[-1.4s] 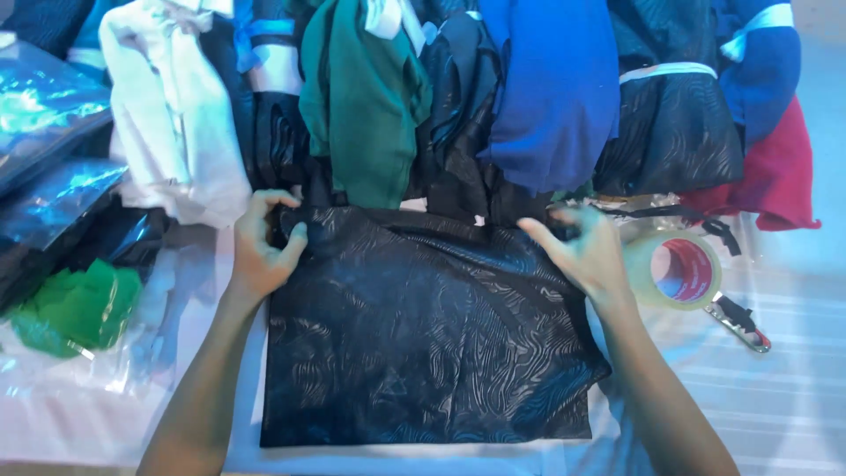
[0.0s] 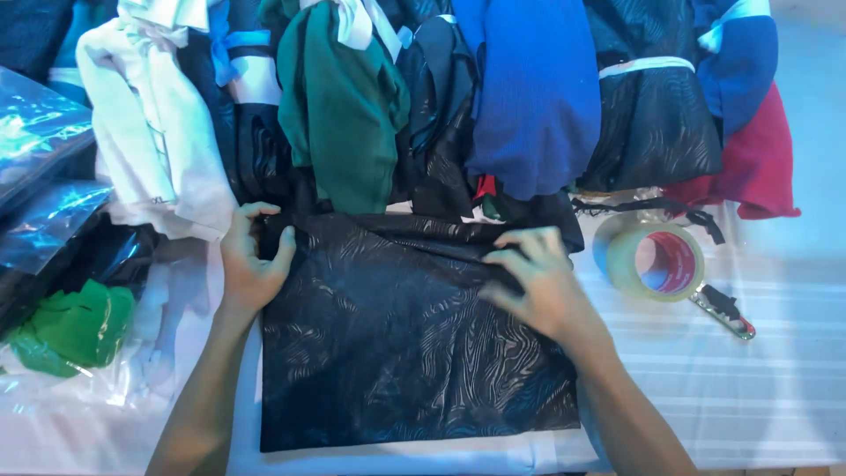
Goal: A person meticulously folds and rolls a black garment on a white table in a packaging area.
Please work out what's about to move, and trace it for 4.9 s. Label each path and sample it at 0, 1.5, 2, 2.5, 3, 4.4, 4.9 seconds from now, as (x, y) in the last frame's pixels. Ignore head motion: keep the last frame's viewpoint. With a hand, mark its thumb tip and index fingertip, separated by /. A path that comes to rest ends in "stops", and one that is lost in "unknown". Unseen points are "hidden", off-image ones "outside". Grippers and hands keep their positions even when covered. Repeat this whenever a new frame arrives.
black patterned garment: (420, 331) (398, 328) (395, 322) stops
left hand: (285, 229)/(275, 210) (252, 236)/(254, 237) (251, 265)/(260, 265) (255, 236)/(254, 232) (262, 232)/(260, 227) (266, 233)/(264, 225) (269, 223)/(268, 222)
right hand: (493, 288)/(491, 257) (510, 254)/(496, 246) (475, 262)/(472, 248) (480, 236)/(479, 233) (492, 244)/(496, 239) (581, 344)/(580, 318) (473, 258)/(473, 249)

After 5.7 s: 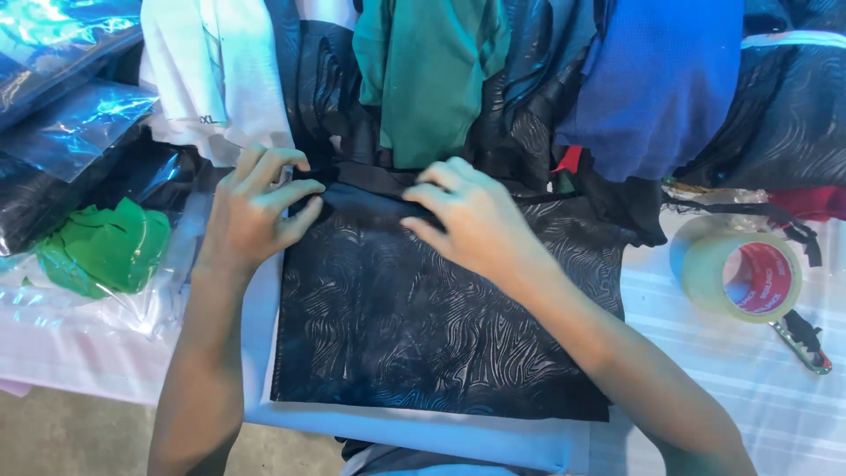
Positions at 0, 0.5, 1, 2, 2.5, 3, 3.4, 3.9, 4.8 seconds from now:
left hand: (318, 187)/(311, 188) (313, 194)/(302, 195) (330, 193)/(326, 194) (346, 200)/(336, 198) (341, 198)/(336, 198) (338, 198)/(337, 195) (331, 206)/(327, 211) (318, 200)/(317, 195) (323, 197)/(331, 190)
right hand: (409, 218)/(409, 197) (370, 228)/(376, 212) (384, 185)/(384, 180) (410, 183)/(413, 181) (396, 207)/(394, 209) (401, 211)/(399, 205) (414, 200)/(414, 178) (416, 203)/(415, 193) (403, 207)/(405, 183)

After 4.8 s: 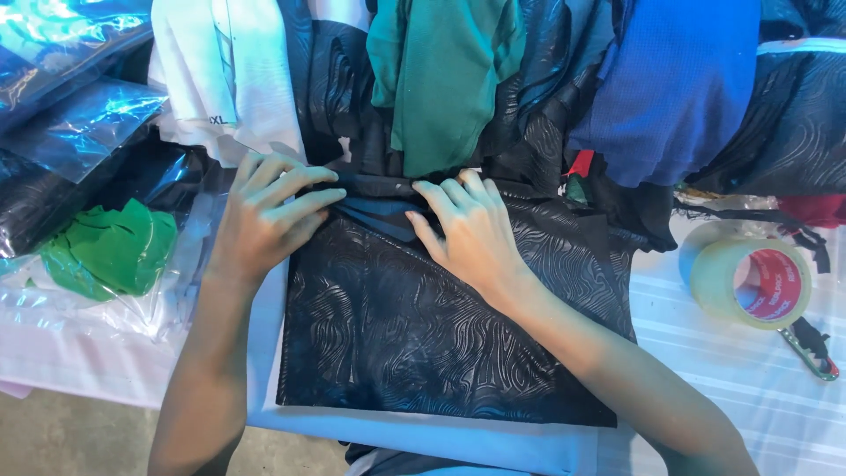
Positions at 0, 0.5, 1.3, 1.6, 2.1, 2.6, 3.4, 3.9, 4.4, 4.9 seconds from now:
black patterned garment: (452, 301) (452, 301) (452, 302) (452, 304) (456, 301) (462, 300) (468, 302) (461, 301) (463, 303) (517, 309)
left hand: (332, 201)/(341, 194) (334, 202)/(337, 197) (338, 202)/(341, 195) (327, 175)/(338, 160) (326, 176)/(335, 150) (339, 184)/(323, 143) (333, 179)/(330, 148) (334, 185)/(331, 151) (343, 190)/(338, 151) (363, 192)/(349, 144)
right hand: (413, 212)/(415, 187) (418, 207)/(419, 203) (411, 207)/(409, 201) (414, 212)/(424, 185) (559, 233)/(568, 226) (601, 267)/(644, 263) (595, 256)/(653, 221) (591, 252)/(639, 220) (566, 254)/(580, 224) (630, 280)/(651, 251)

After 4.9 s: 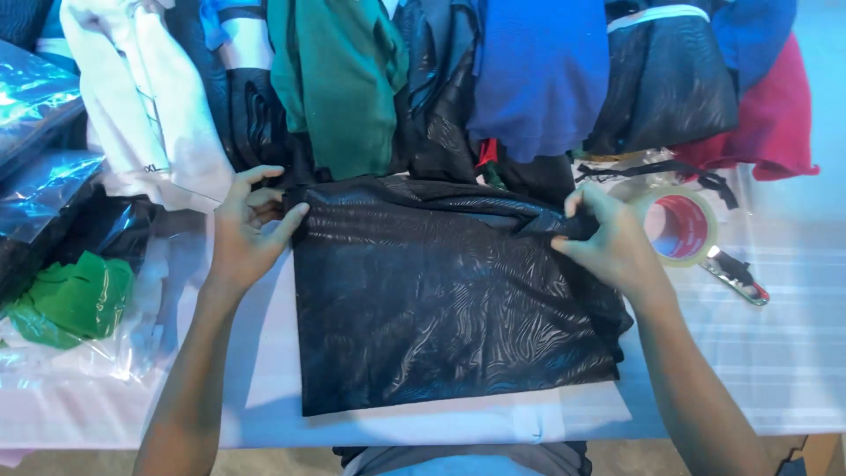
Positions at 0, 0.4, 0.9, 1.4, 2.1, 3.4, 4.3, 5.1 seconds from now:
black patterned garment: (456, 291) (456, 289) (452, 280) (447, 282) (445, 295) (424, 310) (420, 311) (425, 316)
left hand: (300, 210)/(278, 170) (297, 191)/(286, 172) (294, 194)/(273, 169) (302, 215)/(280, 193) (306, 221)/(287, 192) (286, 222)/(266, 185) (274, 228)/(256, 203) (283, 240)/(256, 221)
right hand: (555, 247)/(566, 217) (548, 230)/(553, 214) (555, 204)/(566, 183) (530, 384)/(533, 353) (563, 282)/(594, 246) (543, 225)/(574, 198) (565, 380)/(577, 340) (526, 292)/(536, 262)

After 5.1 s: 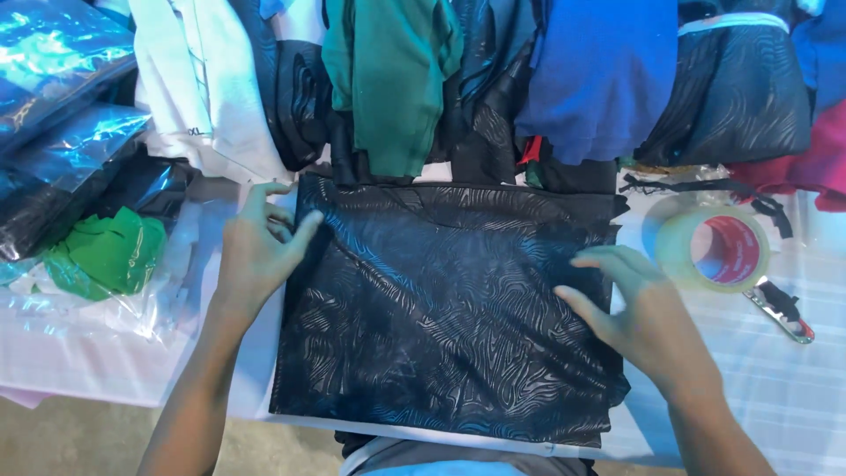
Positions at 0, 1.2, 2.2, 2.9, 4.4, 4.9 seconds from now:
black patterned garment: (449, 309) (461, 311) (532, 304) (536, 310) (475, 242) (473, 287)
left hand: (316, 217)/(291, 195) (343, 344)/(326, 300) (585, 394)/(581, 333) (472, 258)/(464, 202) (406, 218)/(384, 174) (379, 319)/(428, 316)
right hand: (561, 296)/(574, 266) (357, 205)/(340, 211) (614, 234)/(588, 217) (583, 246)/(627, 227) (537, 226)/(538, 216) (561, 307)/(529, 302)

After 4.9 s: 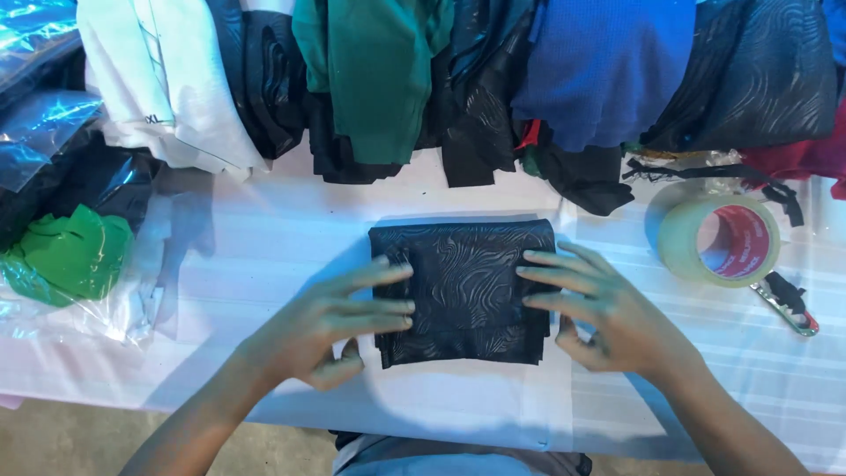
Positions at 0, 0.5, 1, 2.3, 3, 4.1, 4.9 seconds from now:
black patterned garment: (463, 291) (466, 307) (465, 276) (462, 266) (472, 275) (480, 267) (466, 289)
left hand: (363, 328)/(415, 324) (436, 279)/(440, 236) (414, 259)/(447, 200) (460, 285)/(441, 219) (466, 291)/(458, 242) (485, 318)/(477, 246) (495, 360)/(467, 292)
right hand: (557, 310)/(523, 306) (499, 268)/(497, 241) (501, 260)/(500, 216) (466, 288)/(468, 213) (495, 304)/(511, 232) (473, 269)/(496, 176) (456, 253)/(469, 208)

